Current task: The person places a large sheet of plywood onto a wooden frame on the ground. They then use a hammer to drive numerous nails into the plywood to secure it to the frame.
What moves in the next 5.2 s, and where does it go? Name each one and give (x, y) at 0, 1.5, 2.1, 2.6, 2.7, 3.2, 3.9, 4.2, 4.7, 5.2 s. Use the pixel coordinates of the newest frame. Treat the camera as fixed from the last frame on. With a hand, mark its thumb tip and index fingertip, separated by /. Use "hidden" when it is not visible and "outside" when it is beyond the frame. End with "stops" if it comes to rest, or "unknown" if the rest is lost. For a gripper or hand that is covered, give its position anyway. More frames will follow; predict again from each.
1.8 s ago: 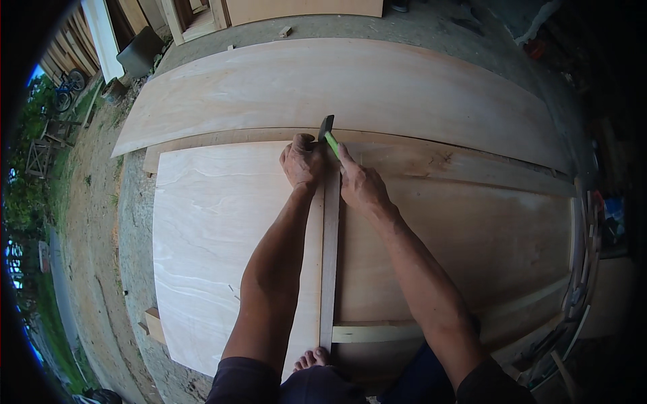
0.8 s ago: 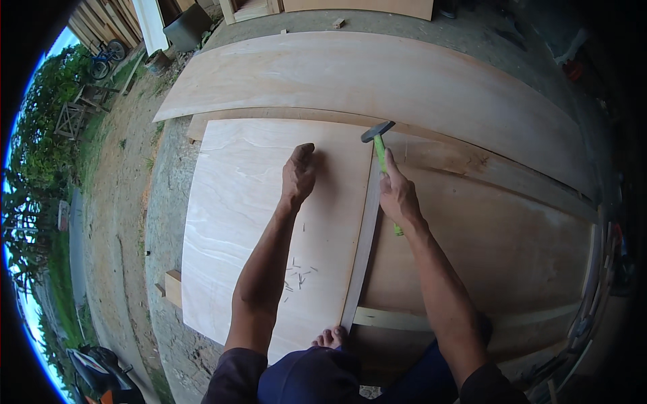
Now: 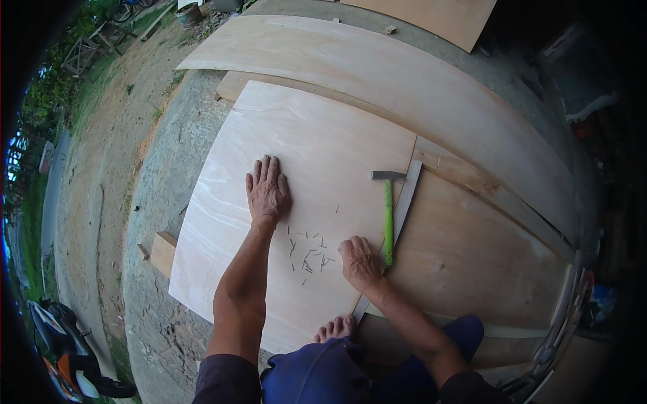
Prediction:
hammer with green handle: (388, 212) (388, 212) (368, 277) (406, 250) (415, 209) (385, 96) (376, 125) (386, 136) stops
right hand: (344, 249)/(346, 248) (389, 138)/(397, 123) (360, 265)/(373, 260) (406, 253)/(425, 235) (410, 218)/(424, 201) (386, 133)/(394, 109) (382, 153)/(386, 127) (385, 160)/(391, 135) stops

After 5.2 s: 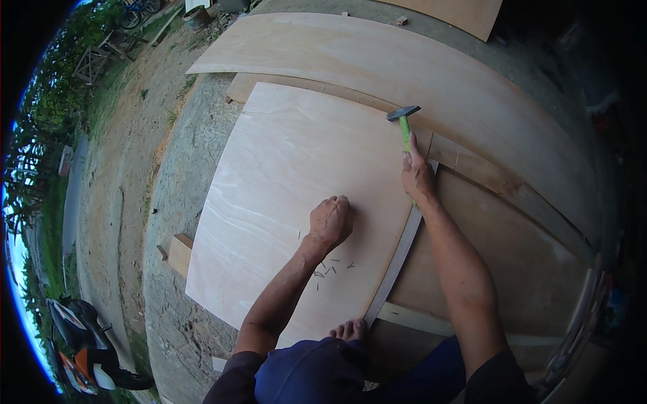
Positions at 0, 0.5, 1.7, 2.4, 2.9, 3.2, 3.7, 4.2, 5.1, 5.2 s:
hammer with green handle: (406, 136) (405, 137) (413, 145) (365, 104) (357, 102) (356, 104) (356, 108) (362, 113) (378, 127) (377, 128)
small metal nail: hidden hidden hidden hidden hidden hidden hidden hidden (293, 137) (291, 113)
left hand: (348, 211)/(343, 211) (223, 369)/(218, 364) (319, 116)/(317, 106) (343, 104)/(336, 100) (345, 106)/(338, 102) (341, 106)/(335, 99) (332, 111)/(329, 94) (309, 166)/(305, 157) (288, 140)/(289, 134) (290, 117)/(288, 113)
right hand: (406, 156)/(413, 133) (406, 154)/(412, 131) (410, 165)/(419, 146) (372, 134)/(377, 105) (366, 129)/(369, 102) (368, 132)/(370, 104) (369, 133)/(369, 105) (373, 145)/(372, 117) (378, 142)/(382, 120) (377, 142)/(381, 120)

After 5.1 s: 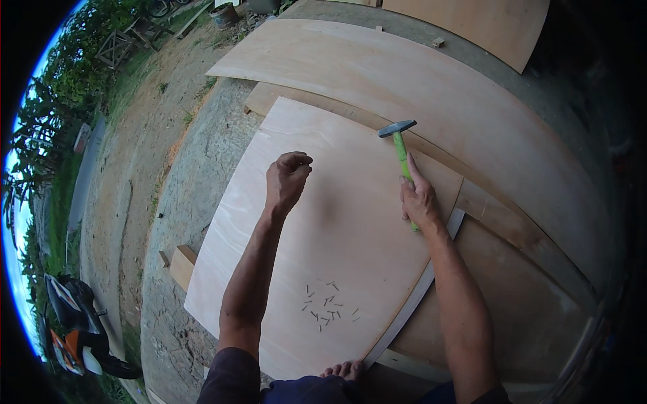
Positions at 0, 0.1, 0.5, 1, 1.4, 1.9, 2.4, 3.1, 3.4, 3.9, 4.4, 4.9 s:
hammer with green handle: (403, 162) (402, 163) (404, 164) (355, 119) (335, 103) (337, 107) (332, 120) (359, 140) (361, 141) (360, 142) (365, 148) (369, 152)
small metal nail: (310, 166) (311, 138) (321, 114) (323, 114) (322, 116) (316, 112) hidden hidden hidden hidden hidden hidden
small metal nail: hidden hidden hidden hidden hidden hidden hidden hidden (345, 285) (310, 207) (281, 139) (280, 106)
left hand: (305, 169)/(307, 161) (310, 142)/(308, 137) (318, 111)/(316, 108) (324, 116)/(314, 107) (323, 118)/(314, 107) (315, 120)/(310, 109) (314, 118)/(308, 106) (328, 286)/(323, 276) (326, 291)/(325, 287) (342, 294)/(345, 289) (278, 145)/(274, 132) (280, 107)/(269, 104)
right hand: (402, 182)/(409, 156) (402, 182)/(408, 157) (402, 183)/(409, 157) (367, 152)/(369, 119) (354, 143)/(350, 113) (355, 146)/(352, 115) (355, 154)/(346, 126) (369, 175)/(371, 145) (370, 176)/(371, 145) (369, 176)/(372, 145) (371, 177)/(375, 145) (374, 180)/(379, 147)

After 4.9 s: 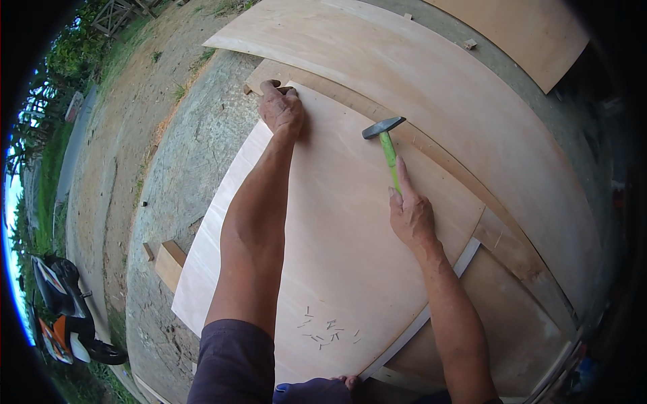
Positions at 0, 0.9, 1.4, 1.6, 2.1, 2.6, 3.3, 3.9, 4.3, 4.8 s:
hammer with green handle: (391, 162) (300, 87) (315, 85) (312, 79) (308, 71) (307, 92) (304, 62) (379, 166) (380, 164) (385, 168)
small metal nail: hidden hidden hidden hidden hidden hidden hidden (306, 311) (305, 310) (273, 238)
left hand: (290, 91)/(277, 86) (301, 94)/(280, 78) (299, 88)/(284, 79) (298, 89)/(285, 80) (290, 95)/(274, 81) (289, 98)/(278, 83) (296, 123)/(283, 104) (309, 183)/(301, 165) (305, 313)/(294, 303) (274, 239)/(271, 230)
right hand: (393, 194)/(404, 157) (338, 116)/(322, 92) (337, 119)/(333, 94) (333, 117)/(329, 91) (328, 109)/(325, 80) (333, 122)/(323, 90) (332, 120)/(326, 84) (377, 201)/(387, 170) stops

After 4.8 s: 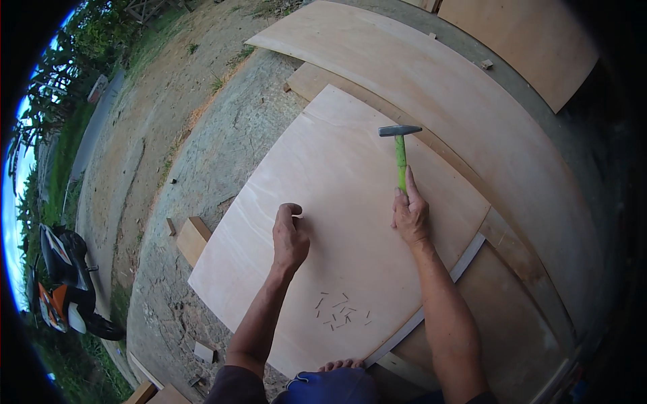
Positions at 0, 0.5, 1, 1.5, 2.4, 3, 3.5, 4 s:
hammer with green handle: (401, 165) (401, 167) (347, 125) (312, 103) (308, 107) (402, 216) (406, 210) (409, 213)
small metal nail: (299, 217) (298, 109) (306, 110) (303, 111) hidden hidden hidden hidden
small metal nail: hidden hidden hidden hidden hidden hidden (328, 296) (305, 244)
left hand: (299, 220)/(297, 212) (296, 110)/(290, 108) (306, 112)/(298, 108) (303, 115)/(294, 109) (299, 117)/(288, 107) (316, 281)/(313, 272) (319, 305)/(323, 298) (304, 255)/(304, 249)
right hand: (395, 191)/(405, 166) (396, 194)/(407, 170) (360, 160)/(362, 130) (337, 137)/(329, 109) (340, 145)/(329, 118) (405, 245)/(413, 215) (408, 239)/(416, 209) (410, 238)/(418, 210)

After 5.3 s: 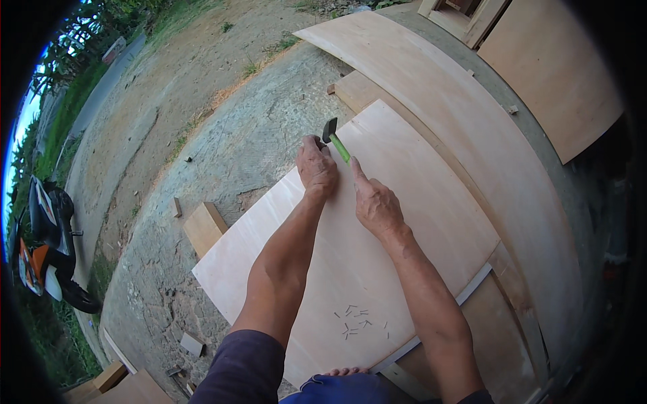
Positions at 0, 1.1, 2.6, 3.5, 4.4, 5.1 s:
hammer with green handle: (341, 148) (338, 144) (414, 271) (391, 250) (297, 185) (290, 179)
small metal nail: hidden hidden (323, 284) (285, 178) (283, 179) hidden
left hand: (324, 149)/(317, 143) (319, 160)/(309, 146) (320, 286)/(321, 278) (283, 180)/(277, 172) (281, 184)/(269, 174) (280, 187)/(271, 177)
right hand: (362, 193)/(358, 160) (361, 189)/(355, 156) (408, 299)/(422, 273) (387, 278)/(400, 250) (317, 219)/(314, 186) (323, 224)/(309, 190)

